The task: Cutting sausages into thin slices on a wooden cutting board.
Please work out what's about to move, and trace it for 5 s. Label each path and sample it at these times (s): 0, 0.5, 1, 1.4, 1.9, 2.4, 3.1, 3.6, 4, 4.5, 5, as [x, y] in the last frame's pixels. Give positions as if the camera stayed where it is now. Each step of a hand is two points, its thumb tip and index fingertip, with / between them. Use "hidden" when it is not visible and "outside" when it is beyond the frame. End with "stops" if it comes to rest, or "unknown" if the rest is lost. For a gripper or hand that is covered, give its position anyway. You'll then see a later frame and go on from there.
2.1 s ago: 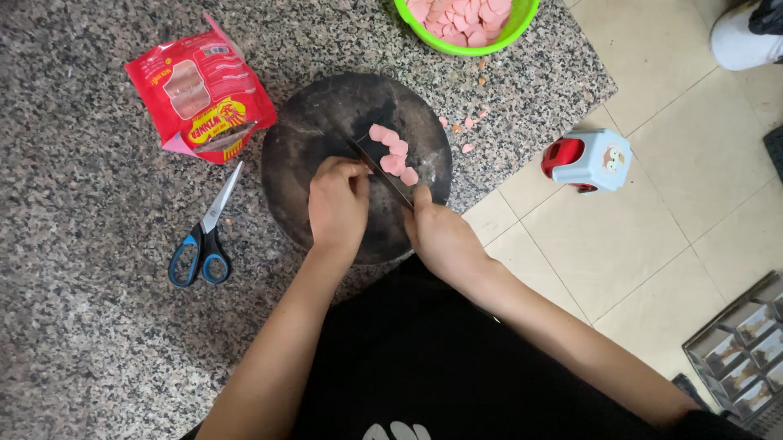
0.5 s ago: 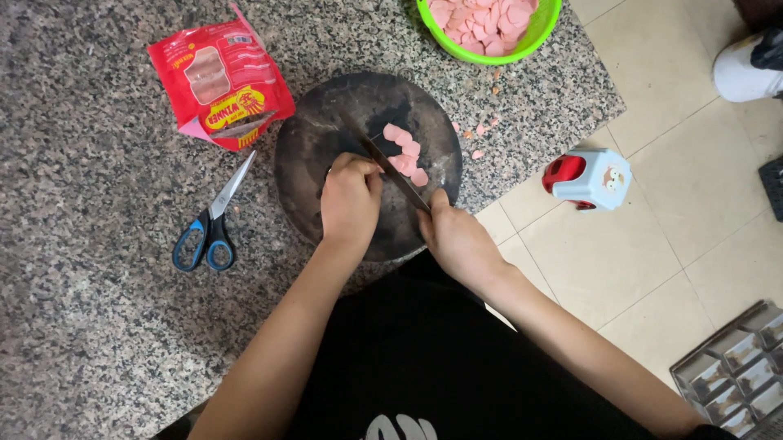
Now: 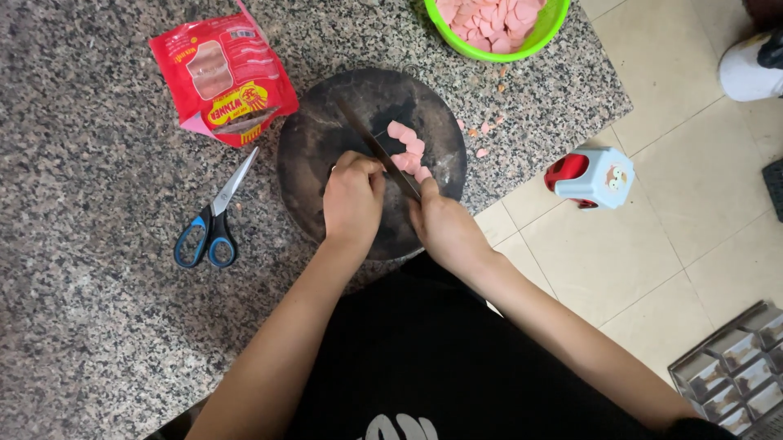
cleaver with wooden handle: [389, 164] [385, 155] [402, 175] [400, 177] [397, 173] [392, 166] [399, 173] [398, 174] [391, 168] [404, 166] [454, 161]
left hand: [377, 176]/[380, 174] [380, 174]/[382, 177] [380, 177]/[378, 173] [379, 175]/[378, 175] [378, 175]/[376, 178] [379, 175]/[377, 177] [380, 175]/[379, 177] [380, 179]/[378, 176] [379, 179]/[378, 177] [305, 178]/[299, 185] [393, 214]/[373, 164]
right hand: [412, 209]/[424, 204] [406, 196]/[419, 188] [423, 221]/[438, 219] [423, 221]/[437, 218] [418, 219]/[433, 214] [413, 213]/[428, 211] [418, 218]/[434, 215] [414, 220]/[430, 219] [408, 214]/[423, 213] [422, 215]/[436, 208] [465, 192]/[460, 205]

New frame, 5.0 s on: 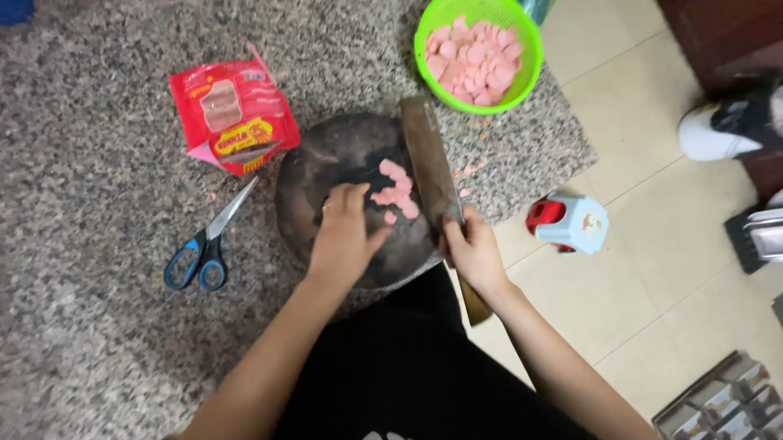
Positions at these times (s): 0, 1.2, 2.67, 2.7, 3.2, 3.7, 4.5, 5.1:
cleaver with wooden handle: [439, 189] [423, 246] [412, 181] [406, 184] [395, 188] [397, 186] [407, 194] [375, 198]
red sausage package: [234, 114] [234, 114] [234, 114] [234, 114] [230, 113] [235, 91] [210, 91] [210, 91]
small bunch of pink sausage slices: [396, 189] [372, 166] hidden hidden hidden hidden hidden hidden
pink sausage: hidden hidden hidden hidden hidden hidden [204, 136] [341, 200]
left hand: [383, 237]/[366, 189] [430, 211]/[388, 166] [268, 172]/[269, 173] [252, 175]/[257, 165] [252, 155]/[255, 146] [249, 134]/[251, 126] [231, 139]/[212, 148] [358, 198]/[365, 183]
right hand: [449, 217]/[445, 230] [421, 250]/[420, 266] [400, 203]/[407, 210] [393, 205]/[401, 211] [383, 203]/[393, 209] [385, 200]/[394, 205] [395, 209]/[401, 212] [380, 245]/[386, 190]

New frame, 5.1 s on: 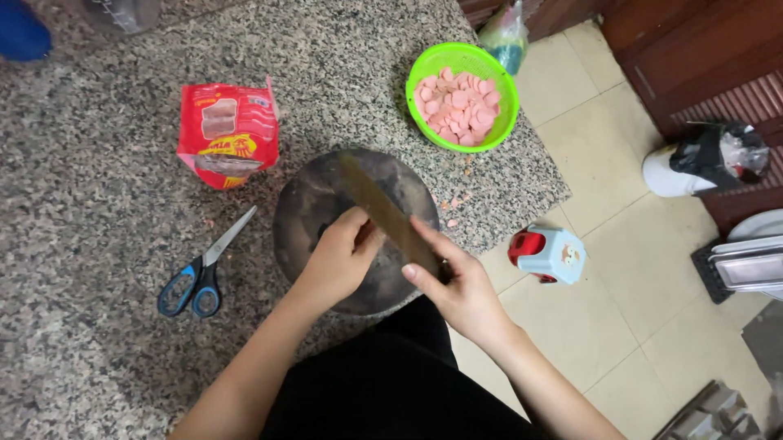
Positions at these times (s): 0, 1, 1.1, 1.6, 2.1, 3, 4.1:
cleaver with wooden handle: [398, 229] [427, 227] [426, 228] [432, 229] [420, 215] [425, 212] [418, 219]
pink sausage: [365, 230] [404, 203] [404, 201] [402, 204] [401, 206] [398, 202] [396, 197]
left hand: [382, 228]/[386, 214] [410, 216]/[402, 216] [410, 210]/[400, 216] [404, 209]/[395, 219] [401, 211]/[400, 218] [406, 206]/[397, 212] [400, 197]/[394, 212]
right hand: [401, 272]/[408, 222] [438, 263]/[434, 244] [436, 265]/[431, 244] [449, 273]/[441, 253] [435, 249]/[425, 234] [441, 256]/[436, 232] [439, 265]/[430, 239]

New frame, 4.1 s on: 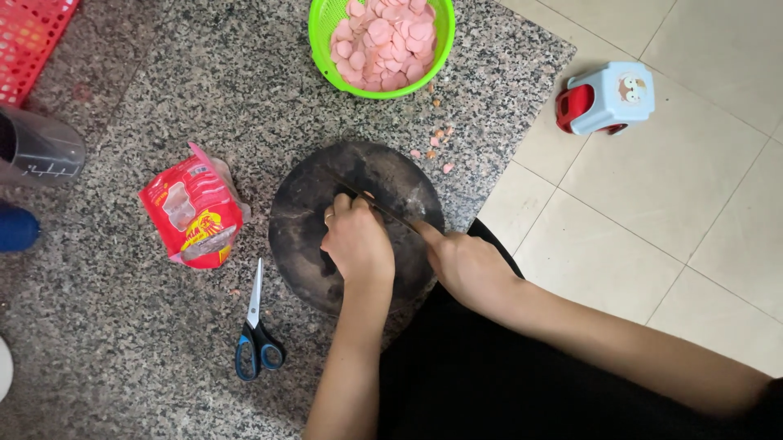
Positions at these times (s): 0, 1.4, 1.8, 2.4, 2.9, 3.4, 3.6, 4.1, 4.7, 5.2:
cleaver with wooden handle: [394, 215] [392, 214] [370, 199] [402, 218] [372, 202] [401, 219] [402, 217] [374, 202] [405, 220] [380, 206]
left hand: [368, 197]/[371, 214] [369, 206]/[369, 214] [370, 210]/[370, 213] [372, 210]/[369, 216] [369, 208]/[370, 216] [370, 212]/[368, 217] [372, 216]/[368, 218] [370, 210]/[372, 215] [377, 220]/[372, 219] [378, 220]/[376, 221]
right hand: [436, 253]/[418, 226] [428, 246]/[413, 222] [404, 229]/[391, 207] [449, 256]/[427, 231] [408, 231]/[396, 212] [447, 255]/[426, 229] [449, 252]/[429, 230] [410, 228]/[396, 207] [456, 255]/[435, 230] [415, 233]/[401, 214]

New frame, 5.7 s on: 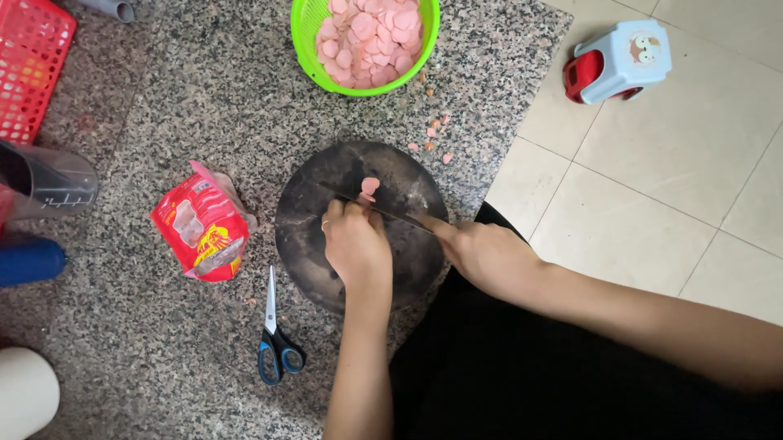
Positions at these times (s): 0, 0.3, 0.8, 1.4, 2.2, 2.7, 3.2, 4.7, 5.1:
cleaver with wooden handle: [393, 213] [390, 212] [365, 203] [388, 212] [393, 216] [380, 211] [380, 210] [393, 218] [362, 206]
right hand: [451, 246]/[429, 224] [441, 241]/[422, 221] [409, 227]/[393, 208] [442, 238]/[422, 219] [448, 246]/[426, 223] [425, 235]/[406, 216] [423, 236]/[408, 216] [445, 245]/[424, 227] [401, 226]/[391, 206]

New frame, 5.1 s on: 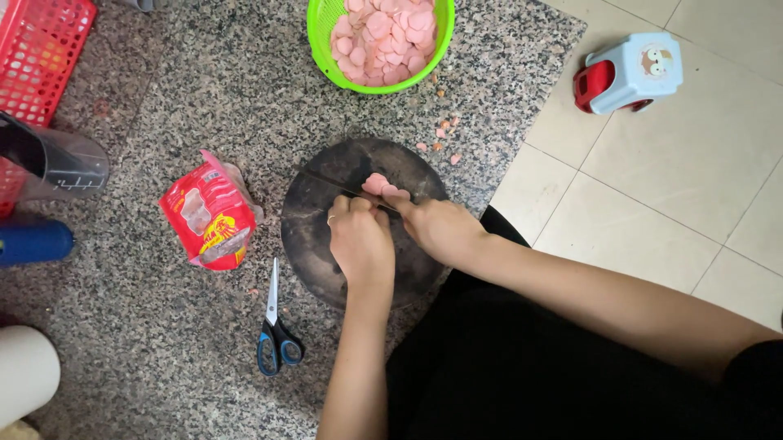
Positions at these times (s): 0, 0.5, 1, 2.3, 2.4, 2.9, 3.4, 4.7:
cleaver with wooden handle: [371, 199] [394, 207] [386, 205] [376, 199] [371, 199] [396, 211] [389, 207] [378, 203]
right hand: [409, 220]/[399, 200] [441, 236]/[424, 218] [432, 235]/[416, 216] [414, 224]/[405, 208] [409, 221]/[403, 202] [447, 240]/[427, 218] [432, 235]/[416, 217] [419, 228]/[408, 213]

